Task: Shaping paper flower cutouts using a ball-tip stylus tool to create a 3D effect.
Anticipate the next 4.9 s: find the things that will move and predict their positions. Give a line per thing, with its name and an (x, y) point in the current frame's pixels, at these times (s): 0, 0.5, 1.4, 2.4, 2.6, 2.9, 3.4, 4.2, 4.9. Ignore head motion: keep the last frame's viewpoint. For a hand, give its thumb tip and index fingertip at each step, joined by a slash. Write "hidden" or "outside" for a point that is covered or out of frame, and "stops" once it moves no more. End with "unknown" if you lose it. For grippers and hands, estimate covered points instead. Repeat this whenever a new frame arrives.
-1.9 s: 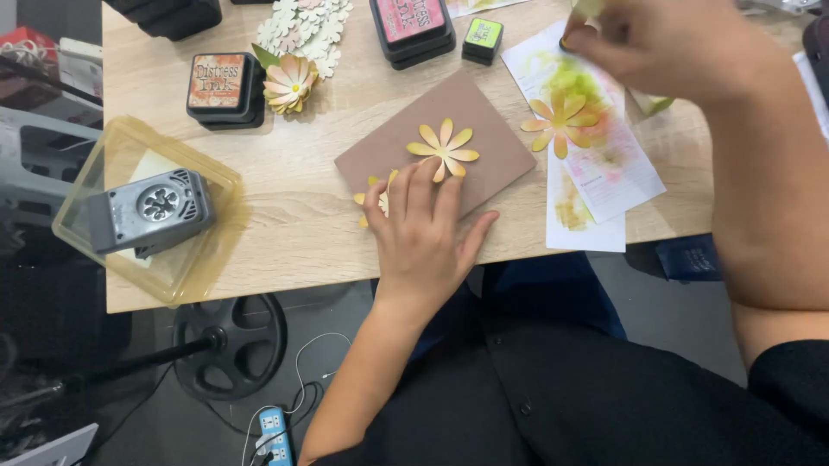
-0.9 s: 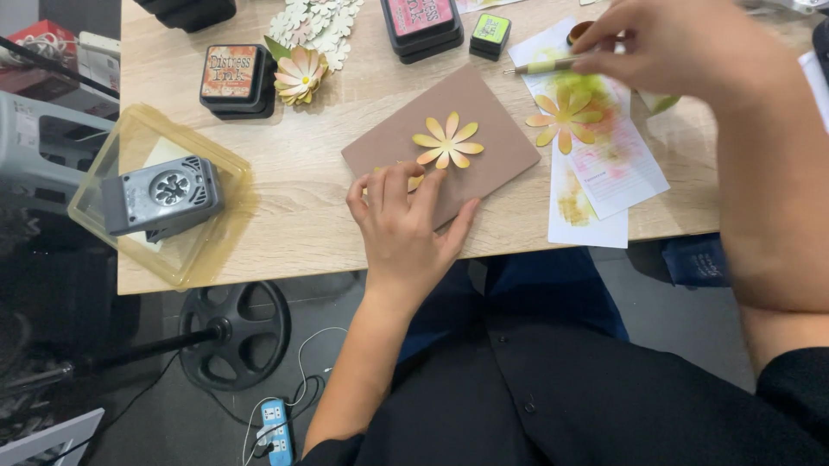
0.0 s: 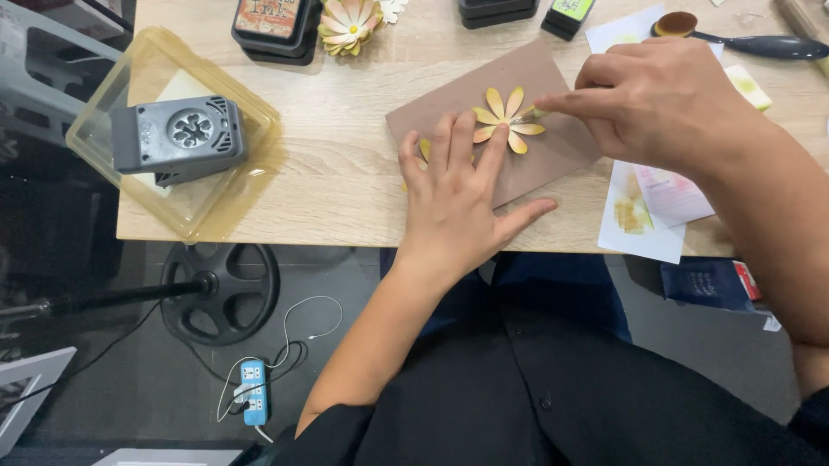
ball-tip stylus with green grip: (598, 101) (603, 99) (684, 50) (648, 102) (640, 117) (663, 112) (649, 124) (673, 82) (672, 85)
yellow-orange paper flower cutout: (506, 122) (508, 120) (494, 119) (523, 132) stops
left hand: (553, 202)/(500, 127) (553, 200)/(500, 126) (549, 203)/(508, 124) (541, 197)/(524, 136) (541, 197)/(523, 134) (541, 195)/(523, 137) (541, 197)/(527, 136) stops
right hand: (584, 92)/(542, 105) (621, 74)/(572, 92) (626, 12)/(592, 31) (563, 132)/(568, 117) (556, 134)/(576, 139) (585, 135)/(612, 145) (576, 129)/(594, 143) (581, 97)/(602, 102) (571, 105)/(592, 106)

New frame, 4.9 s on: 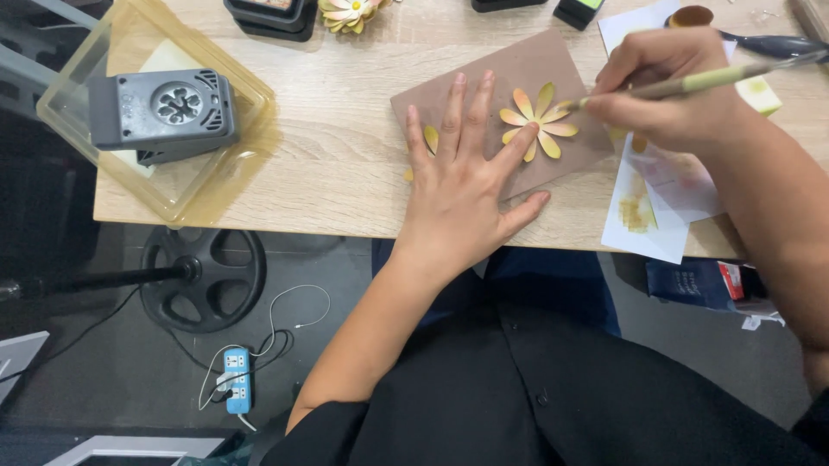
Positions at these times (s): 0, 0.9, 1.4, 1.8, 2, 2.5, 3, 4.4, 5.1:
ball-tip stylus with green grip: (686, 83) (656, 93) (655, 102) (657, 103) (671, 98) (666, 98) (696, 86) (647, 110) (652, 110)
left hand: (547, 192)/(539, 125) (548, 192)/(537, 127) (548, 192)/(539, 123) (549, 192)/(541, 120) (548, 192)/(540, 123) (547, 193)/(539, 124) (551, 193)/(548, 110) (546, 195)/(527, 138) (546, 197)/(527, 137)
right hand: (581, 99)/(603, 101) (573, 95)/(590, 102) (564, 115)/(581, 116) (564, 117)/(580, 119) (581, 109)/(595, 115) (577, 115)/(589, 121) (594, 96)/(610, 103) (558, 117)/(573, 123) (569, 117)/(583, 124)

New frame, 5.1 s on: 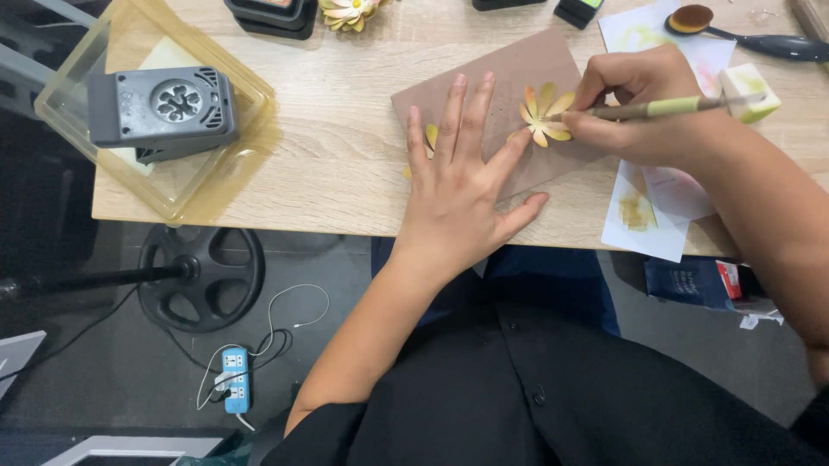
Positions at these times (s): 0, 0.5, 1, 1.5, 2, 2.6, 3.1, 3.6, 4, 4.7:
ball-tip stylus with green grip: (652, 109) (659, 96) (731, 29) (698, 76) (748, 12) (666, 87) (657, 107) (669, 107) (710, 73) (677, 96)
yellow-orange paper flower cutout: (540, 119) (549, 117) (535, 114) (469, 86) stops
yellow-green paper flower cutout: hidden hidden (641, 111) (641, 110) (630, 93) (540, 122) stops
left hand: (545, 195)/(527, 135) (545, 194)/(541, 114) (546, 191)/(530, 122) (533, 172)/(444, 79) (544, 234)/(533, 230) (580, 217)/(529, 118) (585, 212)/(528, 128) (584, 213)/(537, 118) stops
right hand: (569, 115)/(583, 122) (565, 108)/(587, 111) (616, 34)/(626, 40) (650, 126)/(628, 82) (641, 69)/(643, 55) (566, 97)/(571, 83) (568, 122)/(585, 128) (589, 125)/(589, 136) (587, 105)/(601, 115) (590, 116)/(589, 128)

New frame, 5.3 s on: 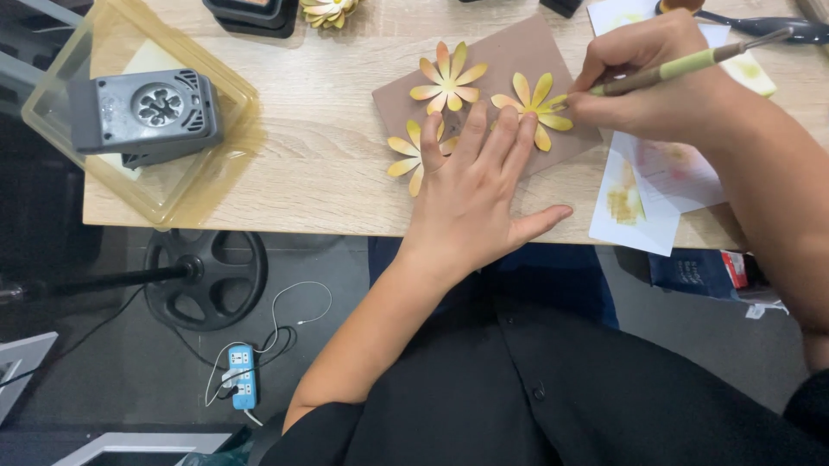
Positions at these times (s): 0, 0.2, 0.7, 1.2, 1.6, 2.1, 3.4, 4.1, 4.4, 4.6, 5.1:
ball-tip stylus with green grip: (671, 69) (687, 58) (687, 53) (680, 58) (714, 24) (660, 70) (659, 65) (655, 66) (656, 69) (673, 60) (683, 50)
left hand: (570, 207)/(524, 112) (570, 208)/(526, 112) (570, 207)/(537, 111) (571, 206)/(548, 116) (570, 209)/(534, 128) (570, 206)/(530, 122) (566, 207)/(544, 122) (567, 207)/(527, 148) (568, 205)/(526, 132) stops
right hand: (570, 99)/(579, 107) (603, 90)/(594, 101) (598, 96)/(593, 103) (583, 93)/(585, 102) (599, 59)/(605, 49) (556, 108)/(572, 111) (561, 106)/(578, 106) (552, 106)/(572, 99) (552, 104)/(576, 108) (575, 91)/(589, 97) (589, 84)/(593, 93)

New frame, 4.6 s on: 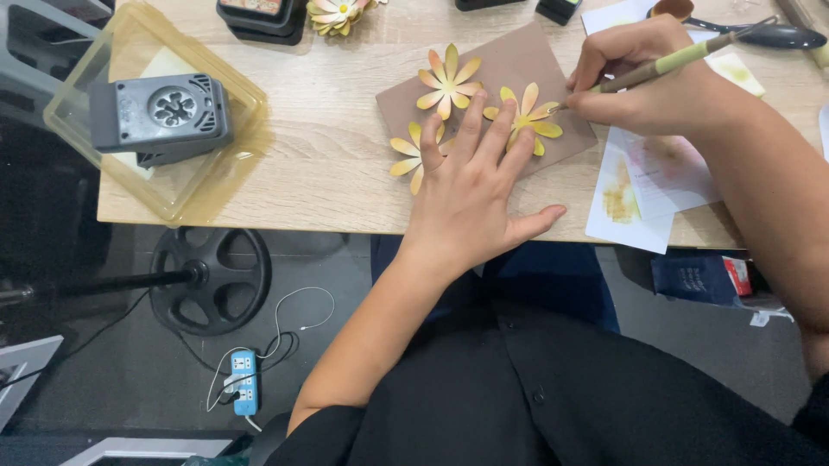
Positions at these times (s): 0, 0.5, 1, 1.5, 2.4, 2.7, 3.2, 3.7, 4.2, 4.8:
ball-tip stylus with green grip: (663, 65) (672, 56) (677, 50) (629, 78) (653, 67) (644, 75) (658, 50) (691, 56) (631, 96) (643, 75)
left hand: (563, 206)/(524, 134) (563, 206)/(525, 133) (566, 206)/(547, 126) (559, 201)/(533, 142) (557, 202)/(531, 146) (557, 200)/(532, 145) (558, 199)/(528, 152) (544, 180)/(505, 122) (551, 187)/(515, 120) (554, 191)/(525, 110)
right hand: (570, 96)/(583, 101) (583, 89)/(587, 97) (575, 87)/(591, 90) (538, 117)/(550, 108) (557, 89)/(585, 94) (548, 103)/(571, 105) (575, 39)/(555, 48) (602, 35)/(568, 66) (532, 101)/(561, 112) (542, 91)/(570, 100)

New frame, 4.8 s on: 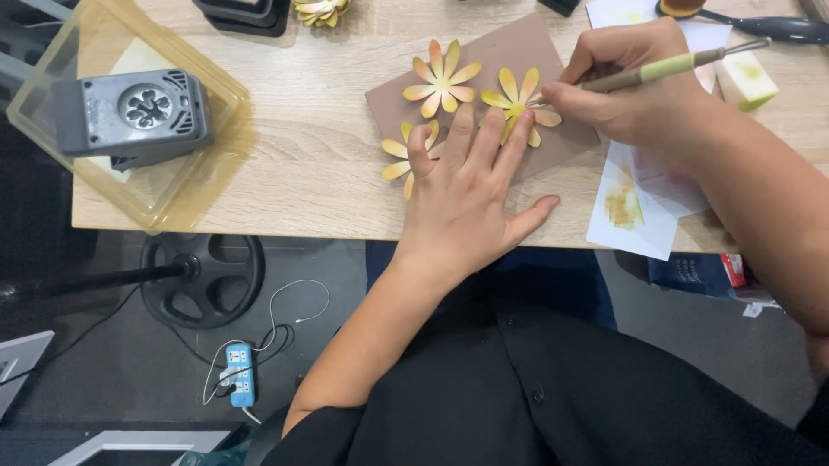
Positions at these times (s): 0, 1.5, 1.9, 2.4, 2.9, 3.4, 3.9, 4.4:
ball-tip stylus with green grip: (650, 73) (696, 47) (644, 90) (674, 78) (686, 68) (677, 59) (682, 51) (651, 77)
left hand: (554, 195)/(525, 110) (546, 189)/(516, 104) (547, 189)/(513, 109) (549, 190)/(515, 109) (549, 190)/(515, 110) (548, 190)/(514, 109) (547, 191)/(516, 110) (544, 183)/(506, 108)
right hand: (543, 87)/(572, 97) (594, 41)/(556, 52) (542, 88)/(575, 110) (560, 77)/(591, 101) (580, 87)/(601, 104) (574, 84)/(605, 100) (574, 77)/(604, 89) (544, 95)/(547, 74)

